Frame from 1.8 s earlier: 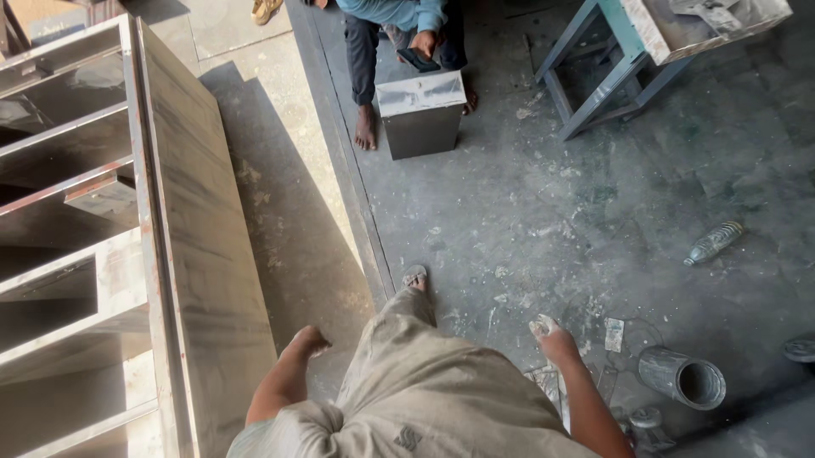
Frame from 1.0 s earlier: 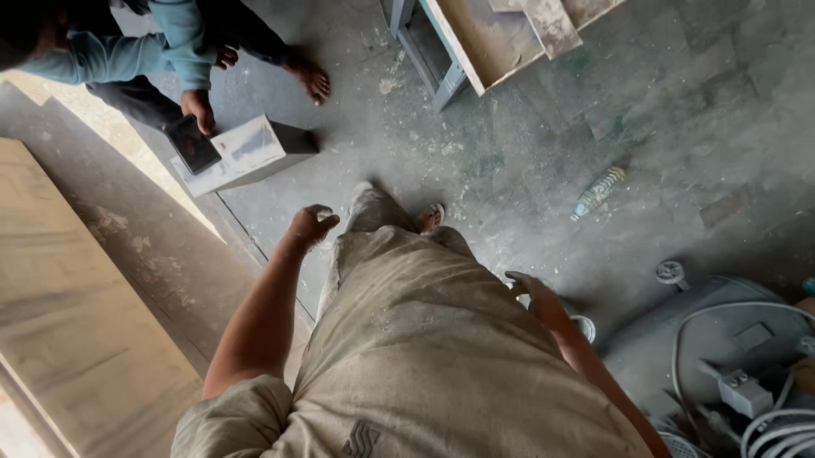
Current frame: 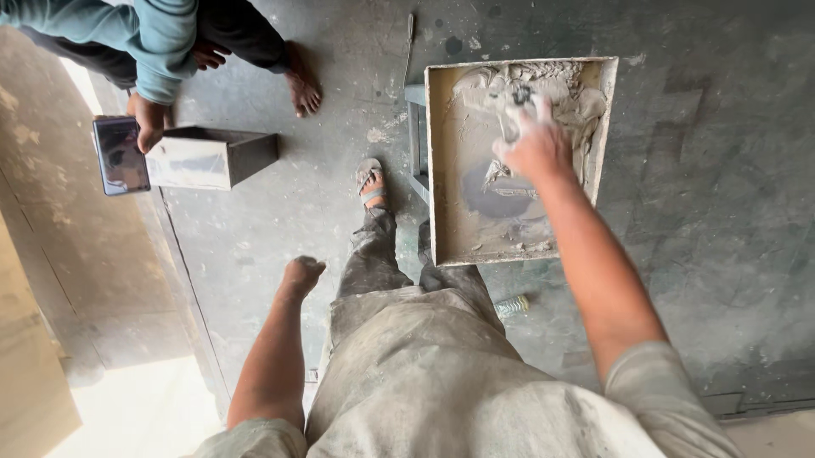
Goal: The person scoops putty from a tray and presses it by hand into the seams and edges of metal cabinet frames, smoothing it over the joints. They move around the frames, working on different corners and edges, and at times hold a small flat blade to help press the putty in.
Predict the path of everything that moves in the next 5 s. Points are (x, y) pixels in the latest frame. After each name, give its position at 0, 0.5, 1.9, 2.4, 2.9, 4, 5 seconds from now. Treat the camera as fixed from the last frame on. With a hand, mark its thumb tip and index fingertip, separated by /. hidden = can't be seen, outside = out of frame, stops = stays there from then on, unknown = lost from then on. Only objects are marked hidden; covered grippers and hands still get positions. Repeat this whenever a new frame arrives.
flat metal putty blade: (520, 102) (518, 97) (449, 205) (522, 170) (571, 199) (520, 132) (479, 214)
left hand: (336, 251)/(325, 261) (360, 244)/(354, 242) (376, 293)/(364, 290) (358, 269)/(350, 272) (358, 193)/(350, 186) (356, 198)/(348, 194) (352, 215)/(349, 216)
right hand: (496, 150)/(510, 108) (493, 109)/(514, 86) (466, 231)/(458, 226) (540, 211)/(524, 196) (563, 173)/(563, 174) (557, 125)/(547, 119) (468, 228)/(485, 200)

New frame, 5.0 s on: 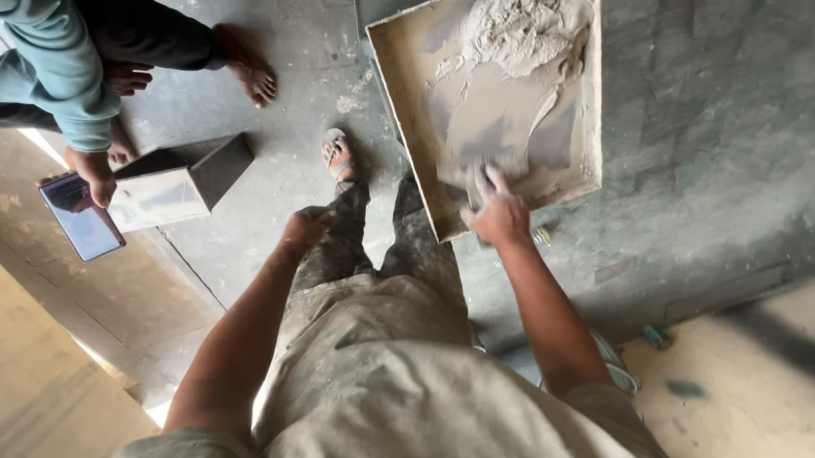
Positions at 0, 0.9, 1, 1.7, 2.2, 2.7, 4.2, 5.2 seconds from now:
flat metal putty blade: (481, 172) (503, 152) (529, 104) (505, 140) (533, 106) (464, 167) (497, 93) (537, 325)
lump of grey putty: hidden hidden hidden hidden hidden hidden (404, 132) (477, 301)
left hand: (347, 207)/(344, 207) (364, 199)/(365, 198) (363, 201)/(365, 198) (382, 192)/(384, 188) (388, 193)/(392, 189) (409, 104)/(402, 98) (346, 106)/(456, 97) (471, 239)/(483, 163)
right hand: (473, 190)/(485, 155) (481, 179)/(501, 146) (494, 159)/(532, 136) (478, 164)/(495, 128) (508, 131)/(538, 106) (463, 177)/(469, 174) (468, 134)/(497, 94) (559, 324)/(491, 282)

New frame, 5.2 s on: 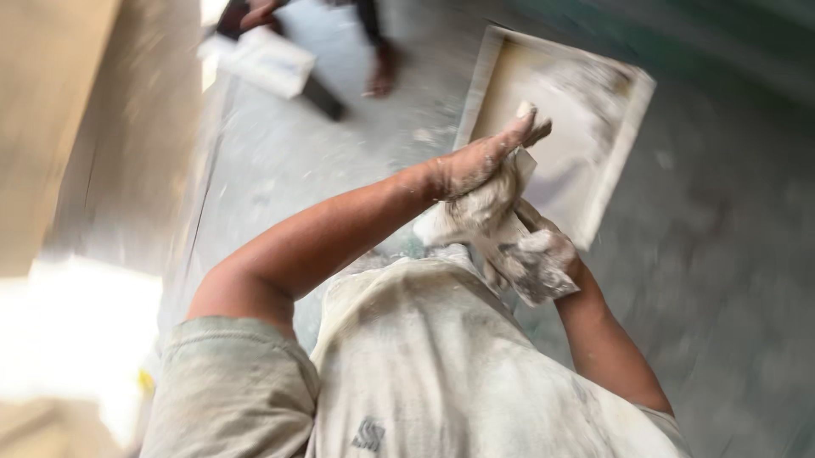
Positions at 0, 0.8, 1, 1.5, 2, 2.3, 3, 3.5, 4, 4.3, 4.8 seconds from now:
flat metal putty blade: (516, 242) (15, 413) outside outside outside outside outside outside outside outside outside
lump of grey putty: (478, 207) (24, 389) outside outside outside outside outside outside outside outside outside
left hand: (518, 119)/(538, 125) outside/(21, 310) (5, 370)/(23, 357) outside outside outside outside outside outside outside outside
right hand: (537, 235)/(501, 189) (4, 400)/outside outside outside outside outside outside outside outside outside outside

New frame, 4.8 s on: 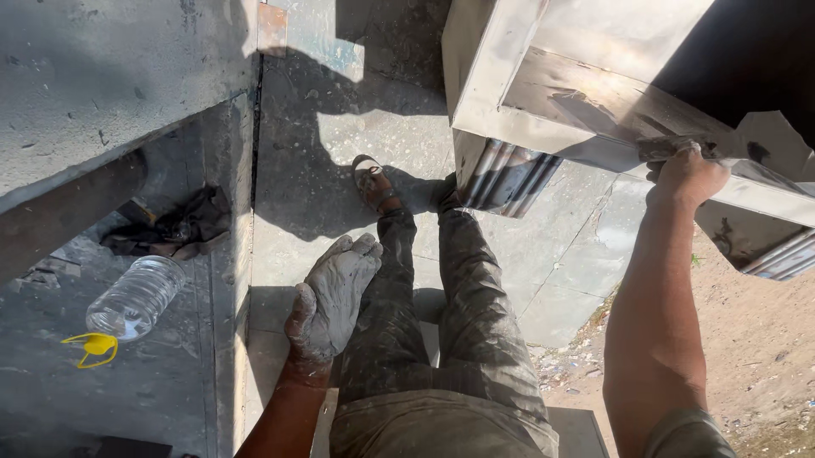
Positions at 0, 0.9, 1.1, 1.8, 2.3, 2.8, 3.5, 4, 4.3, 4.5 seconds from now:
flat metal putty blade: (751, 146) (801, 6) outside (481, 215) (515, 146) (592, 242) (509, 128) (498, 85) (554, 127) (518, 49)
lump of grey putty: (340, 290) (334, 275) (329, 273) (338, 271) (349, 265) (463, 198) (351, 227) (439, 232) (425, 230) (413, 226)
left hand: (301, 288)/(351, 237) (300, 272)/(342, 221) (298, 267)/(338, 218) (298, 266)/(344, 216) (316, 258)/(357, 211) (418, 184)/(478, 156) (294, 224)/(358, 182) (401, 223)/(449, 202) (390, 216)/(437, 195) (374, 217)/(420, 190)
right hand: (671, 118)/(664, 114) (675, 117)/(732, 30) (596, 95)/(693, 1) (468, 216)/(481, 193) (522, 195)/(513, 160) (573, 282)/(558, 249) (533, 190)/(505, 157) (522, 147)/(493, 126) (572, 172)/(540, 147) (554, 127)/(520, 99)

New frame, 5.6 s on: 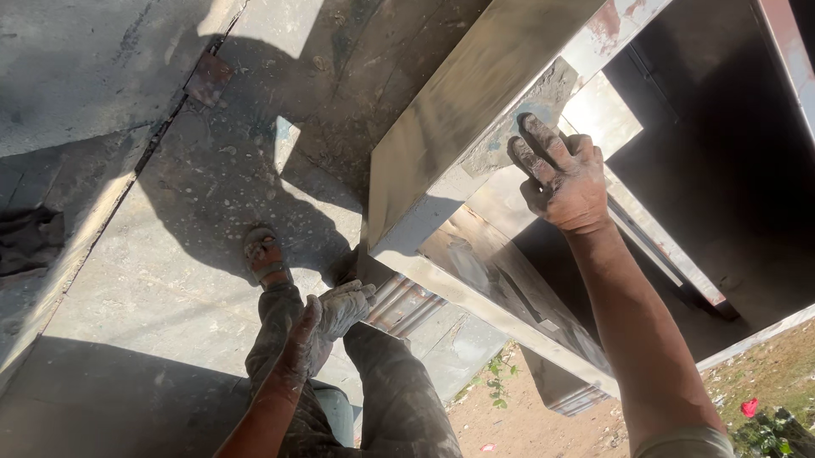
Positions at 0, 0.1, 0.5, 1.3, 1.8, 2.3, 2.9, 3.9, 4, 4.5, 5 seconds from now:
flat metal putty blade: (522, 121) (529, 127) (573, 85) (383, 283) (415, 281) (407, 305) (448, 326) (513, 359) (512, 368) (578, 385) (522, 338)
lump of grey putty: (339, 314) (343, 316) (343, 329) (310, 225) (333, 275) (339, 292) (359, 328) (398, 344) (398, 346) (423, 357) (376, 304)
left hand: (311, 297)/(356, 284) (313, 298)/(358, 286) (318, 304)/(369, 296) (262, 169)/(323, 195) (302, 229)/(356, 253) (323, 248)/(364, 271) (356, 292)/(382, 310) (400, 308)/(419, 329) (404, 306)/(419, 327) (437, 319)/(443, 344) (391, 258)/(402, 300)
right hand: (543, 190)/(524, 161) (544, 193)/(526, 161) (559, 95)/(576, 59) (331, 315)/(356, 279) (366, 311)/(394, 283) (371, 319)/(400, 290) (420, 334)/(444, 310) (485, 364)/(506, 346) (490, 369)/(510, 350) (551, 385)/(571, 378) (511, 342)/(513, 333)

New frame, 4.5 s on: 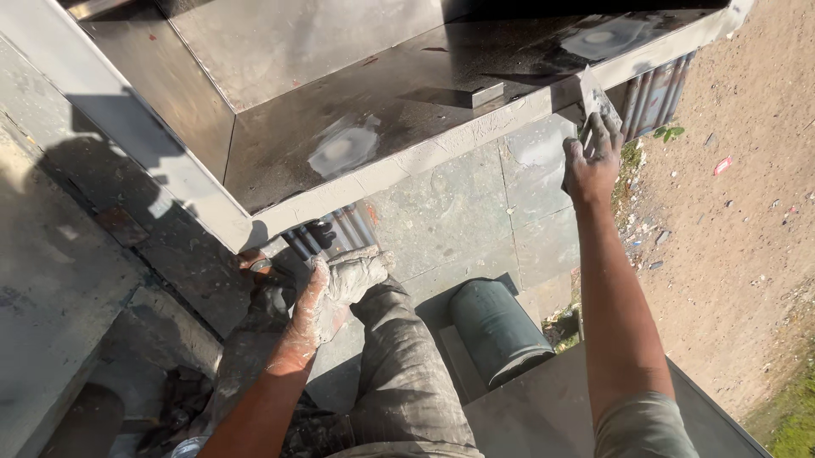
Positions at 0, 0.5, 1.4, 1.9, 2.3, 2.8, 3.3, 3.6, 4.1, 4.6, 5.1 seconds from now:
flat metal putty blade: (593, 104) (462, 144) (517, 158) (263, 306) (350, 298) (209, 112) (264, 359) (339, 266) (329, 234) (284, 207) (328, 223)
lump of grey putty: (353, 279) (238, 303) (185, 319) (155, 270) (143, 286) (151, 306) (182, 278) (183, 293) (196, 296) (184, 298) (182, 295)
left hand: (317, 247)/(377, 241) (192, 270)/(277, 264) (114, 305)/(207, 280) (84, 278)/(163, 230) (61, 286)/(148, 250) (72, 301)/(150, 259) (115, 286)/(176, 246) (115, 287)/(186, 253) (133, 284)/(209, 257) (118, 288)/(195, 261) (118, 285)/(198, 257)
right hand: (562, 138)/(581, 105) (446, 165)/(457, 144) (483, 176)/(493, 154) (263, 358)/(259, 333) (340, 352)/(335, 325) (200, 117)/(208, 119) (272, 389)/(262, 372) (346, 319)/(340, 281) (327, 282)/(315, 253) (289, 273)/(275, 240) (331, 281)/(321, 250)

